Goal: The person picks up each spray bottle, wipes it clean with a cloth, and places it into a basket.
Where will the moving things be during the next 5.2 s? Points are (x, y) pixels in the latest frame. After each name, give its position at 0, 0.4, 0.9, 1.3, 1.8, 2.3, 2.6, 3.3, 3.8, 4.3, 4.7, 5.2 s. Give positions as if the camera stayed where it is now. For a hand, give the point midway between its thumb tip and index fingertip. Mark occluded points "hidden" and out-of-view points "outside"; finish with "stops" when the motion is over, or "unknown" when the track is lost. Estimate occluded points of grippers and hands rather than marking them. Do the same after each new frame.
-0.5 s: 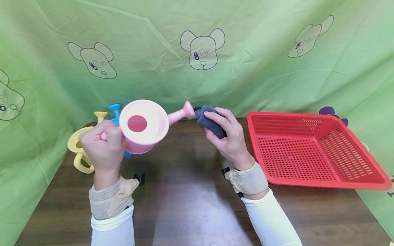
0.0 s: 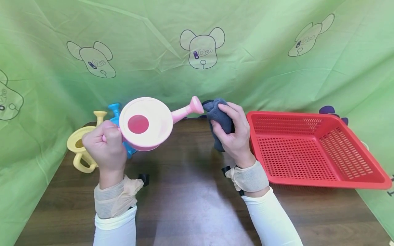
pink watering can: (146, 124) (161, 132) (165, 133) (166, 134) (165, 132) (154, 122) (151, 119) (160, 121) (164, 122) (169, 119) stops
dark grey and green cloth: (220, 120) (211, 115) (206, 120) (201, 122) (204, 133) (197, 130) (197, 129) (201, 124) (191, 123) (195, 120) (196, 125) (200, 125)
left hand: (115, 134) (131, 134) (135, 131) (137, 131) (134, 131) (123, 129) (125, 127) (143, 125) (154, 127) (163, 128) (165, 126) (158, 130)
right hand: (221, 113) (220, 115) (213, 122) (205, 127) (200, 128) (198, 129) (199, 128) (203, 122) (197, 121) (199, 122) (196, 126) (200, 126)

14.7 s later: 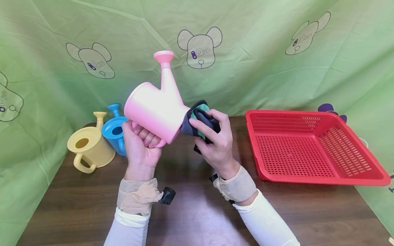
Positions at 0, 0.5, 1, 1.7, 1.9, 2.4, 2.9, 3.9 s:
pink watering can: (156, 111) (155, 111) (154, 111) (151, 110) (151, 110) (149, 110) (146, 110) (142, 110)
dark grey and green cloth: (199, 122) (202, 121) (200, 120) (196, 123) (195, 123) (192, 125) (188, 128) (181, 135)
left hand: (140, 124) (140, 124) (138, 124) (135, 125) (135, 125) (132, 126) (129, 127) (127, 126)
right hand: (197, 127) (198, 123) (197, 123) (193, 126) (192, 126) (189, 128) (186, 132) (179, 143)

